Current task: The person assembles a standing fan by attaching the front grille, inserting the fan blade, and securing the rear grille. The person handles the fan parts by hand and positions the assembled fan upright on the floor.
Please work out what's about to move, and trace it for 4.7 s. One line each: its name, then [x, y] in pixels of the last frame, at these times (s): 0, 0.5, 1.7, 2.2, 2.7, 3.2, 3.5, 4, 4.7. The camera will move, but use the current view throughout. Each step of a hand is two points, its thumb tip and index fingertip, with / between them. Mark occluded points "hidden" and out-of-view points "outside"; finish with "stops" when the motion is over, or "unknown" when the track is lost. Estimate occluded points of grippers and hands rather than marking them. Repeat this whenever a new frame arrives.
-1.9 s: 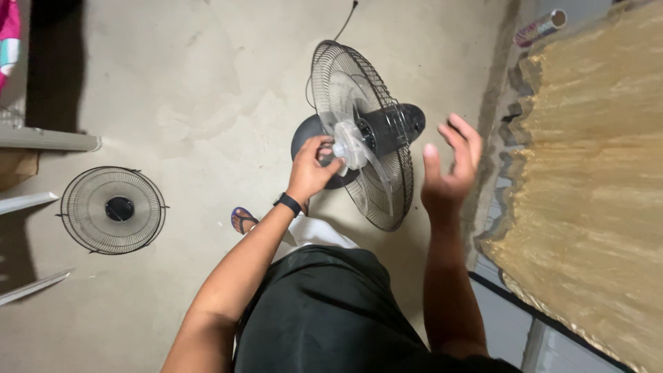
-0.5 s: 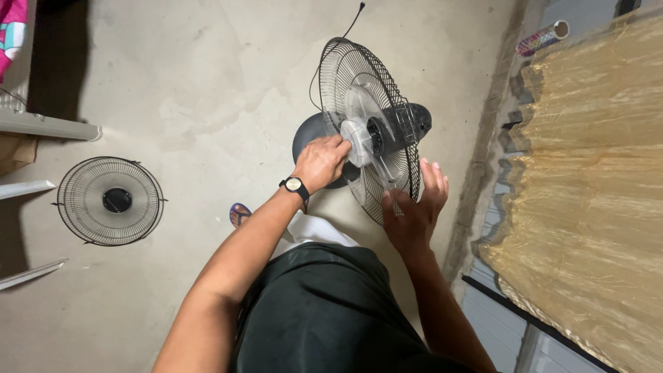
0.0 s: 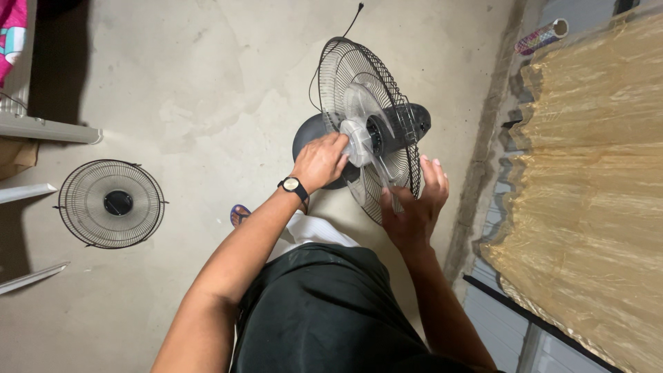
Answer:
black standing fan: [375, 135] [375, 135] [377, 136] [391, 138] [392, 137] [395, 136] [396, 135] [292, 167] [292, 167]
small pale blade lock cap: [344, 143] [344, 144] [339, 148] [351, 152] [350, 154] [353, 154] [352, 154] [354, 168] [354, 168]
left hand: [345, 155]/[342, 144] [345, 155]/[341, 146] [347, 153]/[338, 142] [352, 146]/[344, 145] [351, 148]/[345, 148] [354, 147]/[346, 147] [353, 150]/[349, 154] [247, 227]/[245, 233] [183, 314]/[186, 318]
right hand: [385, 191]/[394, 189] [385, 193]/[392, 197] [388, 195]/[389, 195] [392, 200]/[399, 200] [393, 200]/[402, 199] [395, 201]/[404, 202] [390, 203]/[400, 197] [331, 238]/[334, 227] [264, 260]/[268, 247]

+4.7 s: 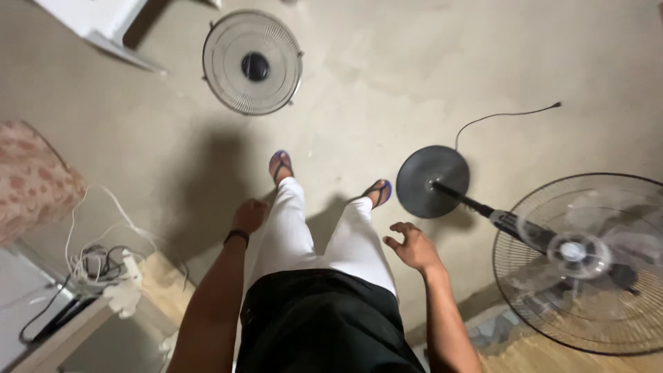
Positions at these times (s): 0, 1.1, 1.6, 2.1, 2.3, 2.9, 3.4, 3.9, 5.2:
round black wire front grille: [254, 64] hidden hidden hidden [271, 97] [322, 105] [352, 151] [385, 162] [479, 211]
left hand: [266, 204]/[262, 208] [305, 125]/[300, 128] unknown
right hand: [387, 240]/[393, 230] [341, 185]/[344, 184] [345, 182]/[347, 183] [346, 183]/[349, 182] [350, 189]/[352, 188] [368, 195]/[372, 191] [408, 187]/[413, 182] [470, 202]/[462, 193] [530, 336]/[524, 326]

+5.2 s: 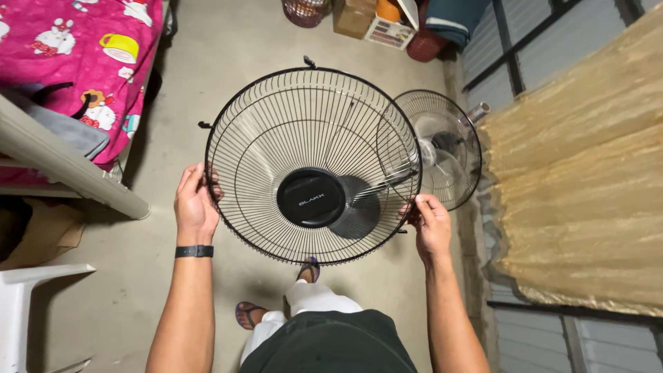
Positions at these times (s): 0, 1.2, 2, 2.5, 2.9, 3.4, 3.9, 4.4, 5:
round black wire front grille: [312, 176] [361, 195] [378, 209] [375, 182] [396, 209] [422, 204] [418, 217] [410, 219] [402, 217]
left hand: [196, 166]/[205, 168] [296, 186]/[290, 178] [378, 194]/[353, 168] [423, 227]/[418, 196] [385, 150]/[372, 131] [359, 140]/[348, 137] [385, 150]/[383, 160] [379, 151]/[373, 155] [382, 148]/[374, 150]
right hand: [421, 198]/[413, 198] [461, 206]/[455, 207] [461, 214]/[468, 204] [421, 220]/[422, 218] [452, 232]/[452, 230] [487, 244]/[487, 244] [481, 267]/[478, 267] [467, 271]/[469, 273] [454, 272]/[455, 275]

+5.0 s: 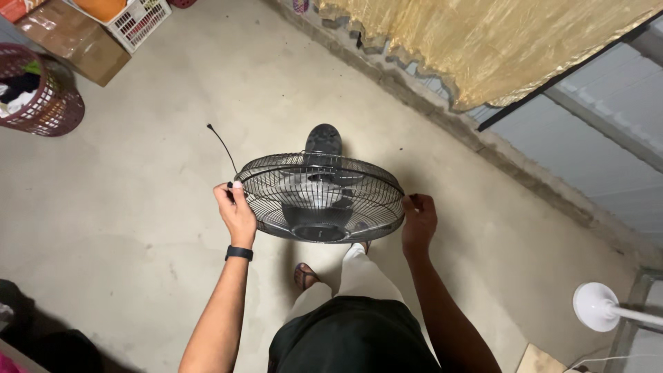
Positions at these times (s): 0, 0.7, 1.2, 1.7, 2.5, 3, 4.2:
left hand: [236, 184]/[234, 189] [235, 182]/[233, 186] [233, 180]/[230, 182] [232, 176]/[229, 177] [279, 213]/[239, 173] [283, 212]/[241, 170] [286, 211]/[244, 173]

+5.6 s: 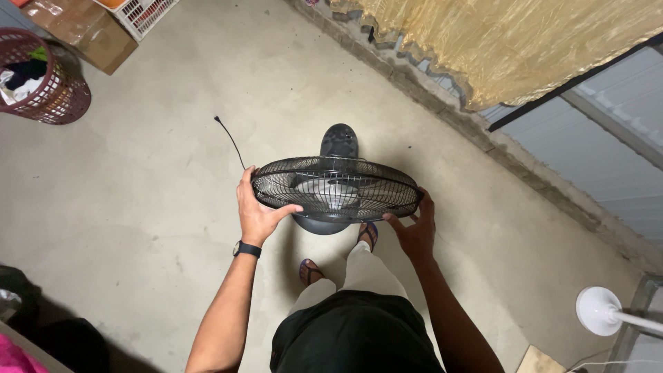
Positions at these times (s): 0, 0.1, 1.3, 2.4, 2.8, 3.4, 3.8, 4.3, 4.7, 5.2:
round black wire front grille: [334, 200] [334, 199] [363, 202] [375, 194] [376, 194] [376, 198] [375, 202] [371, 203] [368, 204] [375, 208]
black standing fan: [337, 171] [337, 170] [366, 171] [382, 166] [384, 165] [385, 167] [385, 171] [376, 177] [379, 177] [378, 182]
left hand: [301, 207]/[250, 166] [301, 207]/[251, 166] [328, 211]/[278, 158] [406, 206]/[396, 160] [403, 206]/[393, 162] [401, 208]/[395, 163] [405, 211]/[399, 169] [413, 217]/[402, 164] [289, 186]/[276, 177] [290, 202]/[301, 198]
right hand: [385, 215]/[421, 188] [385, 215]/[422, 187] [431, 225]/[428, 217] [403, 215]/[398, 213] [406, 219]/[401, 216] [407, 221]/[405, 219] [407, 220]/[405, 218] [412, 220]/[411, 216] [448, 215]/[442, 201] [453, 233]/[466, 185]

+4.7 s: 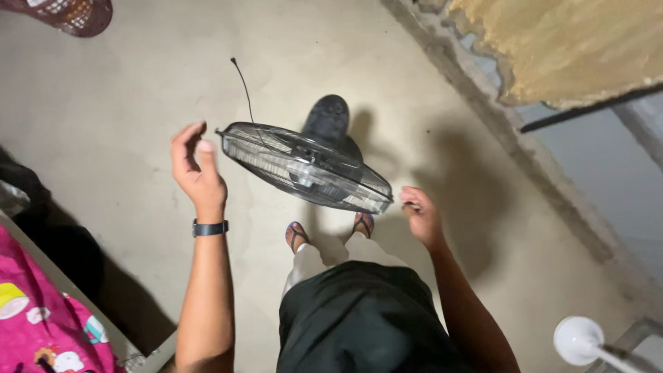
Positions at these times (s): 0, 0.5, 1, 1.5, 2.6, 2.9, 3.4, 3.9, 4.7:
round black wire front grille: [300, 176] [341, 182] [338, 189] [337, 191] [337, 187] [338, 184] [337, 183] [328, 182] [303, 177]
black standing fan: [318, 150] [349, 157] [351, 161] [351, 163] [351, 159] [352, 156] [352, 154] [342, 154] [318, 152]
left hand: [209, 140]/[202, 127] [252, 159]/[263, 157] [268, 161]/[270, 157] [270, 160]/[273, 154] [260, 160]/[271, 154] [259, 157]/[271, 156] [261, 161]/[272, 158] [260, 184]/[273, 182] [276, 284]/[282, 280]
right hand: [405, 204]/[403, 189] [386, 224]/[409, 177] [381, 233]/[404, 183] [379, 233]/[402, 182] [379, 230]/[402, 180] [379, 227]/[404, 177] [382, 226]/[404, 175] [381, 226]/[404, 176] [418, 262]/[427, 250]

